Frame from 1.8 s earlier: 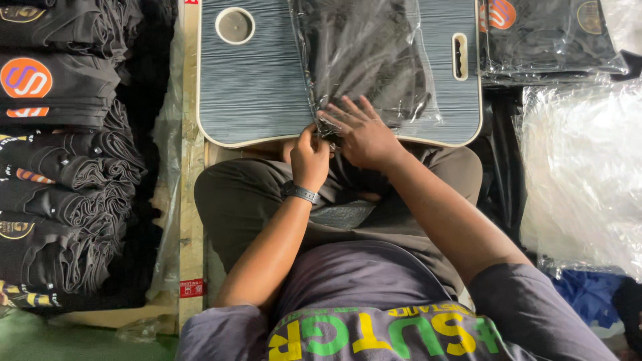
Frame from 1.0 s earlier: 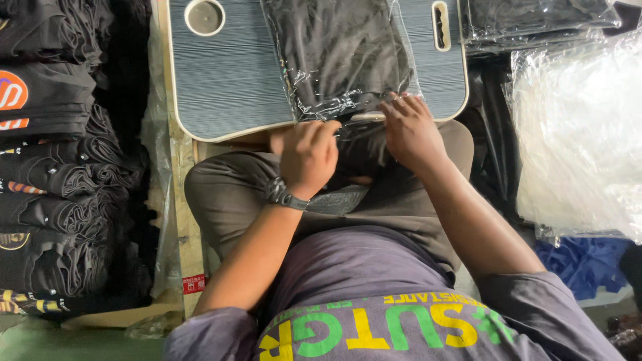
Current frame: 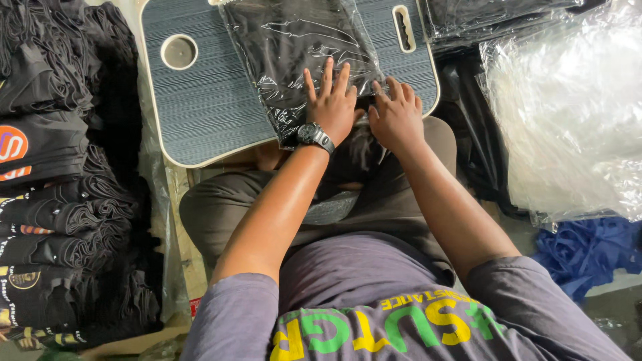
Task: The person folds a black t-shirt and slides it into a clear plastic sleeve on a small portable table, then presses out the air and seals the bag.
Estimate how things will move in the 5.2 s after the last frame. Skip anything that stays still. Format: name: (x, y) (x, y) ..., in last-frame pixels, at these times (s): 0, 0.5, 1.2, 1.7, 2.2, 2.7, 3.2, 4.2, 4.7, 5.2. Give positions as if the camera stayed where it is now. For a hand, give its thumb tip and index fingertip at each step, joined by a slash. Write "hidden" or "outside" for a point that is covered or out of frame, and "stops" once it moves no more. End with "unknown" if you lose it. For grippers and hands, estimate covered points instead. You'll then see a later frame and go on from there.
black t-shirt packed in clear bag: (303, 62) (305, 62) (310, 81) (302, 69) (305, 72) (296, 80) (291, 67) (305, 72) (297, 37) (304, 49)
left hand: (361, 111)/(353, 92) (367, 105)/(364, 98) (300, 164)/(310, 153) (297, 164)/(304, 153) (298, 166)/(297, 167) (288, 171)/(289, 178) (272, 155)/(274, 165) (273, 160)/(277, 154) (269, 118)/(273, 110) (262, 119)/(265, 116)
right hand: (370, 110)/(376, 82) (368, 118)/(378, 105) (329, 151)/(332, 143) (313, 170)/(309, 166) (307, 151)/(301, 139) (295, 162)/(281, 133) (282, 149)/(264, 99) (366, 144)/(355, 131) (388, 94)/(384, 91) (380, 90)/(379, 87)

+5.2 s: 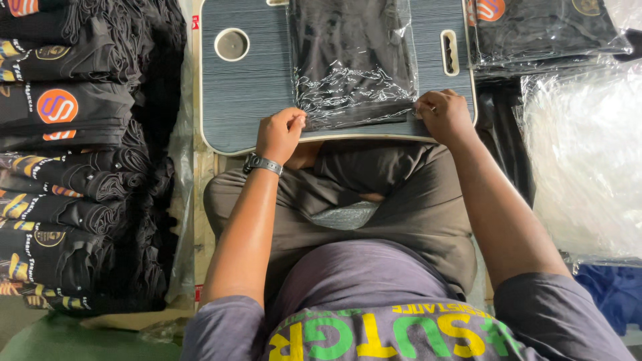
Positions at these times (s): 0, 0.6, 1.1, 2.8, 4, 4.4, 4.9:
black t-shirt packed in clear bag: (353, 58) (350, 55) (353, 50) (560, 6) (542, 17) stops
clear plastic sleeve: hidden hidden hidden hidden outside outside (327, 83)
left hand: (301, 118)/(304, 116) (303, 119)/(290, 90) (304, 117)/(288, 87) (302, 111)/(289, 91) (306, 115)/(294, 95) (307, 117)/(291, 96) (283, 131)/(258, 101)
right hand: (418, 107)/(418, 104) (398, 109)/(398, 80) (370, 142)/(384, 107) outside (614, 164)/(617, 152) outside (308, 158)/(306, 140)

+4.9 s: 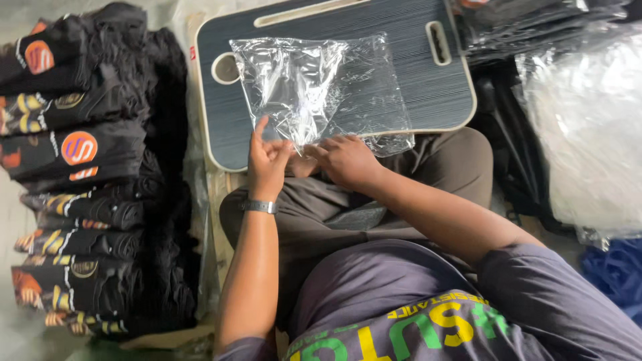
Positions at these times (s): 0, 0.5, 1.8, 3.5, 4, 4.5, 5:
clear plastic sleeve: (323, 92) (297, 89) (319, 97) (301, 61) stops
black t-shirt with orange print: (50, 58) hidden hidden hidden hidden hidden (165, 133)
left hand: (287, 143)/(260, 118) (303, 77)/(277, 65) (328, 87)/(313, 56) (67, 99)/(67, 100) unknown
right hand: (314, 166)/(310, 149) (331, 145)/(333, 119) (381, 136)/(368, 114) (378, 133)/(373, 116) (381, 126)/(375, 112) (338, 87)/(333, 85) (291, 135)/(284, 144)

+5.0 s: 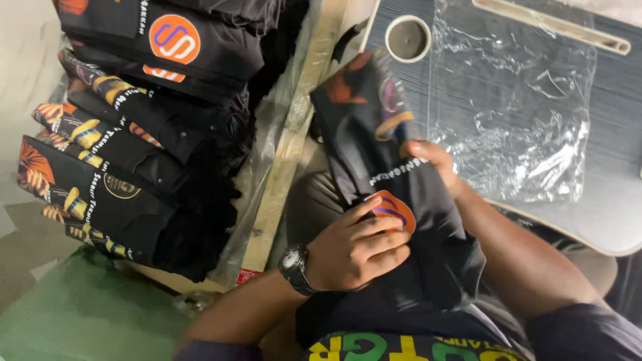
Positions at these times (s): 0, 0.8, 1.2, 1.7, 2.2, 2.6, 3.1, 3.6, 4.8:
black t-shirt with orange print: (396, 186) (611, 316) outside outside outside outside outside outside outside
left hand: (396, 259)/(411, 254) outside/(640, 234) outside outside outside outside outside outside outside
right hand: (426, 170)/(406, 171) (595, 334)/(577, 304) outside outside outside outside outside outside outside/(525, 342)

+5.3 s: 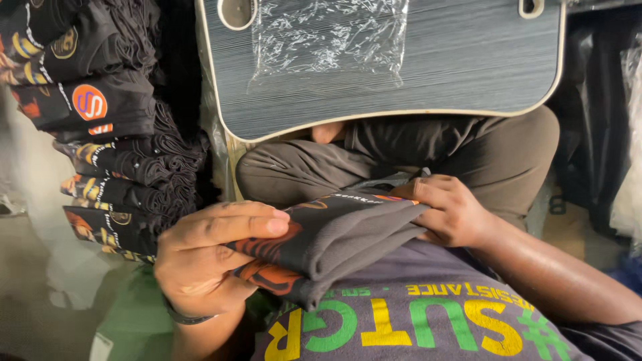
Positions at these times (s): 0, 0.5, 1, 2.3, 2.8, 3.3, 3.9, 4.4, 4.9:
clear plastic sleeve: (329, 35) (329, 35) (329, 35) (312, 48) (367, 34) (428, 45) (355, 38) (332, 49) (338, 45)
black t-shirt with orange print: (326, 241) (378, 203) (364, 147) (373, 111) (361, 88) (387, 62) (347, 65) (313, 87) (322, 88)
left hand: (267, 276)/(264, 258) (334, 227)/(305, 217) (301, 97)/(321, 74) (331, 97)/(332, 97) (278, 103)/(245, 29) (365, 119)/(353, 62) (284, 75)/(291, 69) (251, 69)/(271, 73) (269, 67)/(271, 76)
right hand: (415, 236)/(403, 213) (453, 215)/(468, 188) (439, 177)/(432, 155) (408, 162)/(387, 142) (382, 141)/(383, 122) outside (348, 87)/(350, 77) (334, 121)/(325, 100) (336, 101)/(335, 84)

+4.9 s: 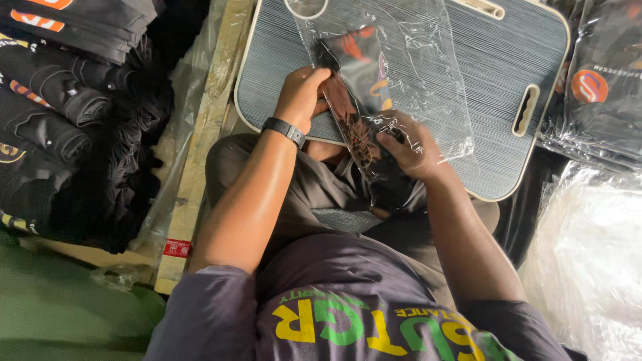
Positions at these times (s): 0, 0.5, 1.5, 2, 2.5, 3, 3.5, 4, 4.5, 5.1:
clear plastic sleeve: (393, 85) (392, 85) (393, 96) (394, 94) (395, 94) (392, 82) (423, 50) (422, 62) stops
black t-shirt with orange print: (369, 115) (372, 115) (372, 119) (371, 116) (370, 116) (388, 101) (412, 77) (414, 85) stops
left hand: (326, 70)/(325, 79) (339, 74)/(338, 77) (336, 73)/(333, 81) (358, 93)/(336, 54) (358, 95)/(336, 54) (351, 90)/(336, 52) (390, 14)/(382, 8) (356, 128)/(345, 97) (349, 119)/(349, 115) (347, 141)/(357, 117)
right hand: (380, 133)/(379, 117) (368, 129)/(375, 126) (386, 120)/(387, 126) (389, 119)/(389, 122) (388, 113)/(388, 124) (412, 115)/(433, 96) (439, 110)/(443, 64) (371, 123)/(379, 103) (357, 140)/(379, 100) (367, 130)/(372, 103)

